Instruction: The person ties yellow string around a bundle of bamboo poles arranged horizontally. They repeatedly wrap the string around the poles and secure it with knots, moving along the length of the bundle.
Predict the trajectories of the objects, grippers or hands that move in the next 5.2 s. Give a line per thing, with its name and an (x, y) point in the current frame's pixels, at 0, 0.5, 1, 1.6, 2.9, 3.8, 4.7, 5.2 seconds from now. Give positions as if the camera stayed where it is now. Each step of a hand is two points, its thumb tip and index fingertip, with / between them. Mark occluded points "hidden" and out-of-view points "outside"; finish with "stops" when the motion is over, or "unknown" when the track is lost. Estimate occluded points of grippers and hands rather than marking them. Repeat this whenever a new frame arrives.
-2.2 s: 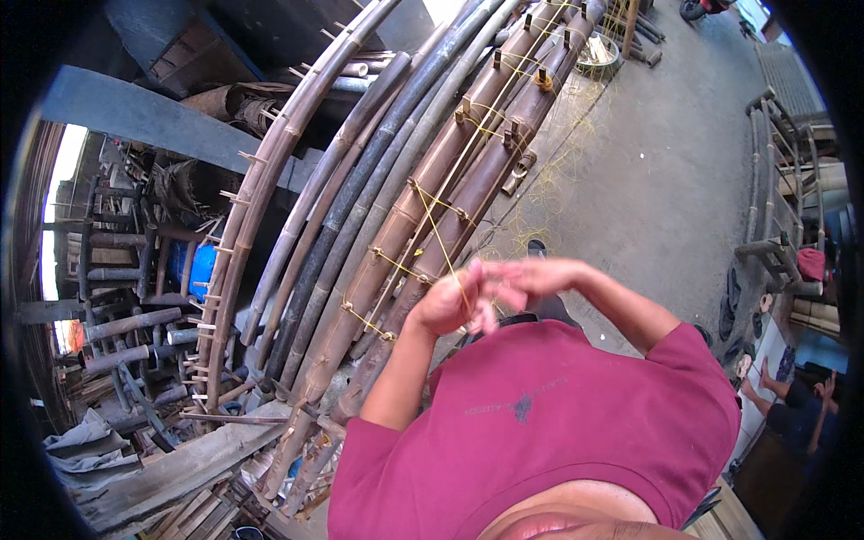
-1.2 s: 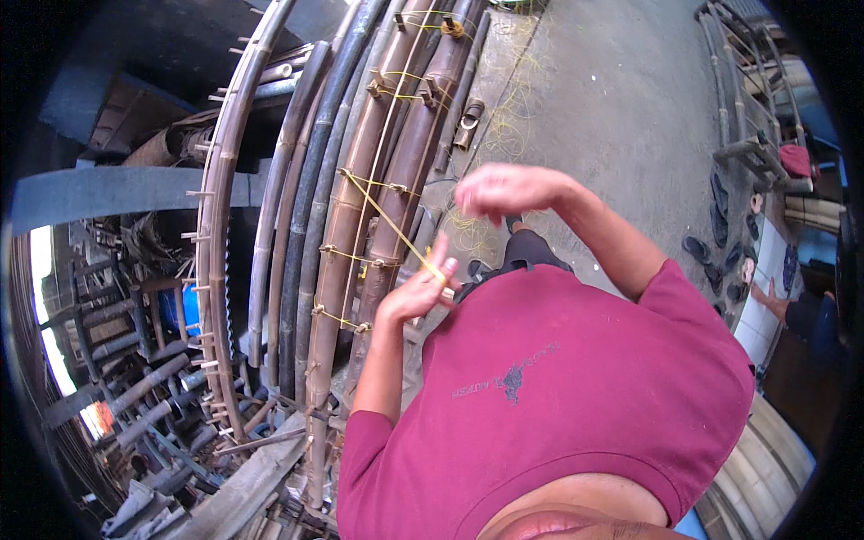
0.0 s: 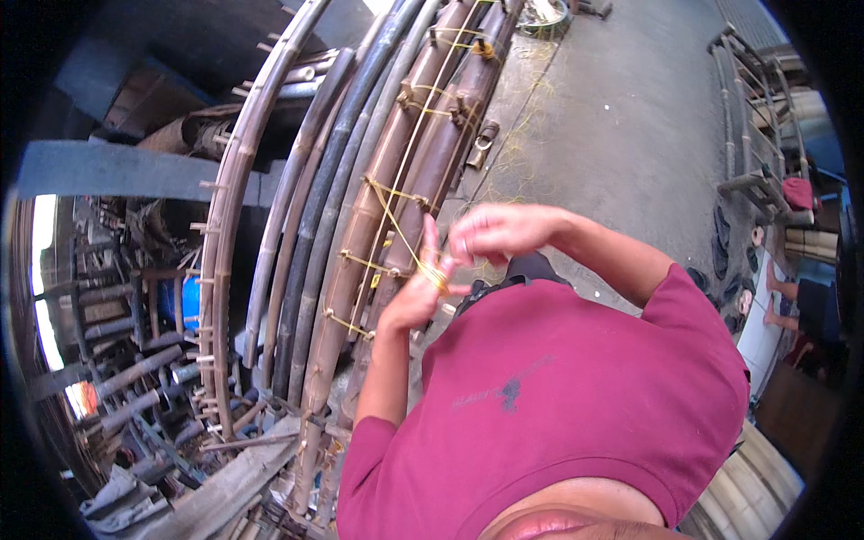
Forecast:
yellow string: (432, 275) (405, 299) (406, 271) (393, 215) (415, 193) (418, 217) (414, 226) (453, 206)
left hand: (448, 255)/(438, 222) (412, 281)/(437, 312) (418, 281)/(429, 287) (399, 224)/(409, 205) (405, 194)/(417, 192) (426, 221)/(435, 225) (425, 228)/(432, 235) (426, 218)/(430, 232)
right hand: (463, 255)/(477, 266) (442, 298)/(438, 298) (423, 266)/(412, 256) (412, 225)/(410, 229) (503, 35)/(505, 38) (427, 164)/(427, 169) (411, 178)/(402, 219) (415, 162)/(413, 200)

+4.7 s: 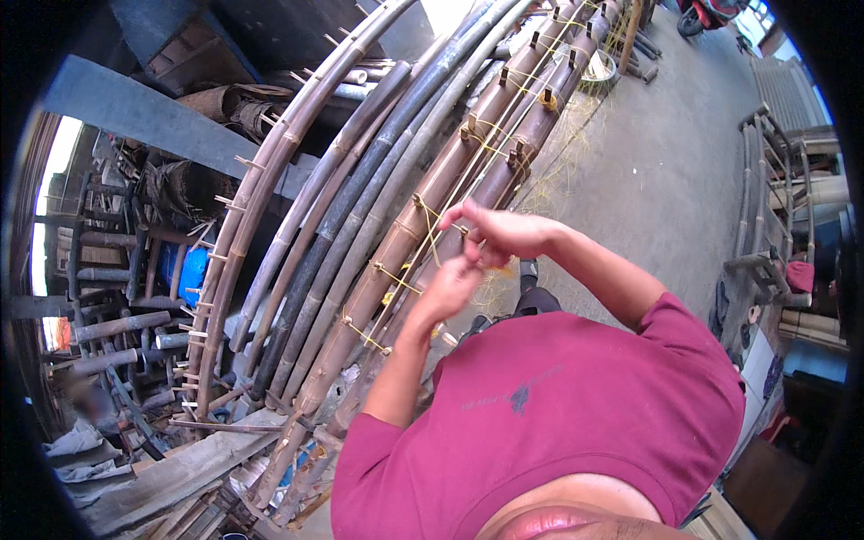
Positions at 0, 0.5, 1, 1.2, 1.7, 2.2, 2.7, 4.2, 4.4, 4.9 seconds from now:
yellow string: (468, 254) (507, 243) (474, 176) (385, 124) (409, 153) (433, 184) hidden hidden hidden hidden
yellow string: hidden hidden hidden (468, 230) (496, 306) (527, 380) (531, 366) (513, 347) (527, 366) (515, 338)
left hand: (472, 258)/(476, 265) (475, 248)/(475, 262) (448, 191)/(451, 191) (374, 151)/(346, 146) (494, 281)/(503, 280) (546, 364)/(548, 348) (553, 348)/(566, 337) (516, 318)/(554, 312) (537, 342)/(560, 368) (506, 343)/(517, 346)
right hand: (476, 209)/(452, 244) (477, 194)/(465, 228) (455, 207)/(454, 197) (480, 227)/(489, 210) (516, 348)/(520, 359) (556, 342)/(557, 352) (570, 376)/(574, 380) (561, 359)/(561, 368) (549, 352)/(548, 345) (512, 311)/(522, 311)

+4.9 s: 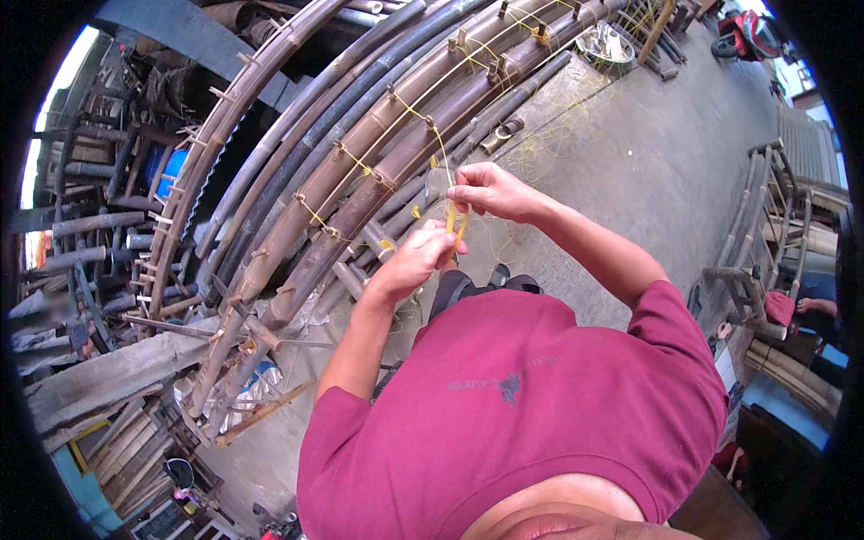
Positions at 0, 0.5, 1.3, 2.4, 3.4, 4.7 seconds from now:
yellow string: (455, 224) (441, 167) (406, 151) (433, 159) (442, 160) (482, 155)
left hand: (444, 228)/(458, 238) (417, 177)/(432, 165) (401, 132)/(413, 134) (427, 145)/(436, 146) (433, 176)/(440, 187) (469, 149)/(470, 147)
right hand: (453, 190)/(465, 195) (456, 177)/(459, 181) (536, 42)/(541, 37) (462, 124)/(467, 116) (467, 153)/(436, 187) (479, 126)/(493, 110)

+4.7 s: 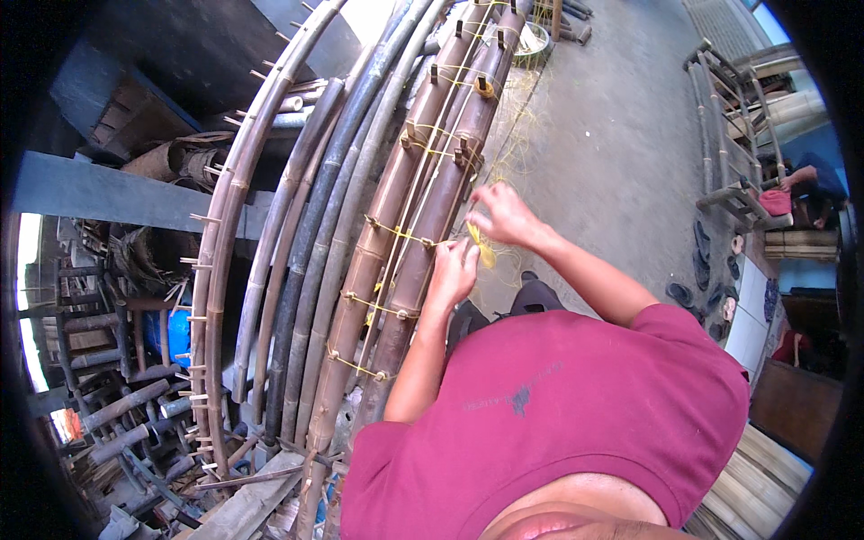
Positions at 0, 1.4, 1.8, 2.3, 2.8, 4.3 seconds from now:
yellow string: (481, 243) (547, 233) stops
yellow string: hidden (480, 203) (540, 261) (554, 278) (538, 285) (558, 262)
left hand: (470, 248)/(468, 242) (493, 215)/(495, 215) (556, 258)/(521, 234) (567, 246)/(581, 242) (550, 256)/(552, 243) (566, 243)/(533, 223)
right hand: (470, 220)/(475, 196) (522, 238)/(516, 245) (601, 270)/(603, 279) (563, 269)/(559, 276) (548, 228)/(543, 244) (599, 256)/(599, 265)

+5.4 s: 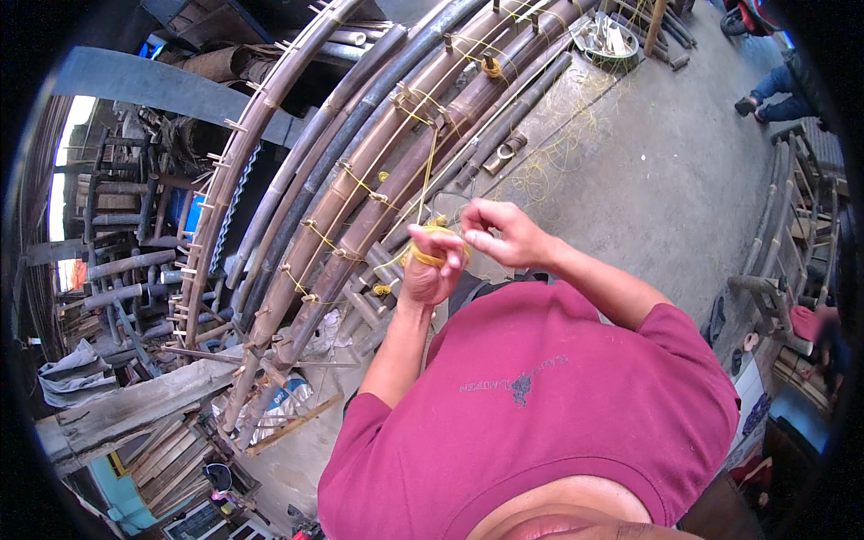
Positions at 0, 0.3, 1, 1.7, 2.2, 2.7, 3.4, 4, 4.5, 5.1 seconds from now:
yellow string: (435, 247) (443, 260) (425, 255) (431, 186) (437, 162) (462, 162) (462, 149) (469, 129) (554, 157) (538, 162)
left hand: (410, 232)/(455, 242) (461, 247)/(479, 255) (427, 264)/(433, 278) (433, 198)/(445, 185) (433, 158)/(443, 156) (458, 156)/(469, 156) (456, 147)/(464, 137) (470, 145)/(481, 148) (536, 170)/(534, 186) (510, 174)/(517, 182)
right hand: (470, 237)/(467, 231) (465, 250)/(462, 248) (434, 246)/(436, 238) (440, 199)/(438, 213) (500, 91)/(501, 97) (497, 80)/(499, 84) (478, 126)/(481, 124) (467, 129)/(456, 120) (481, 107)/(484, 150) (483, 109)/(489, 147)

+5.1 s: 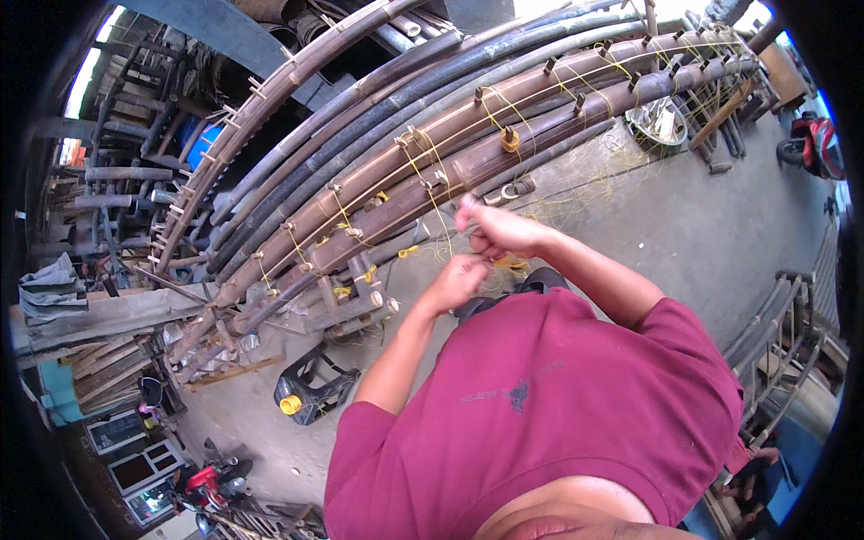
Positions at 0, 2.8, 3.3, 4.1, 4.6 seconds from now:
yellow string: (508, 265) (468, 226) stops
yellow string: hidden (426, 137) (418, 145) (500, 237) (487, 236)
left hand: (478, 262)/(483, 272) (211, 534)/(130, 445) (420, 223)/(430, 217) (516, 204)/(516, 197) (499, 226)/(483, 210)
right hand: (475, 200)/(466, 235) (425, 118)/(433, 117) (431, 138)/(430, 149) (548, 237)/(553, 243) (542, 205)/(546, 217)

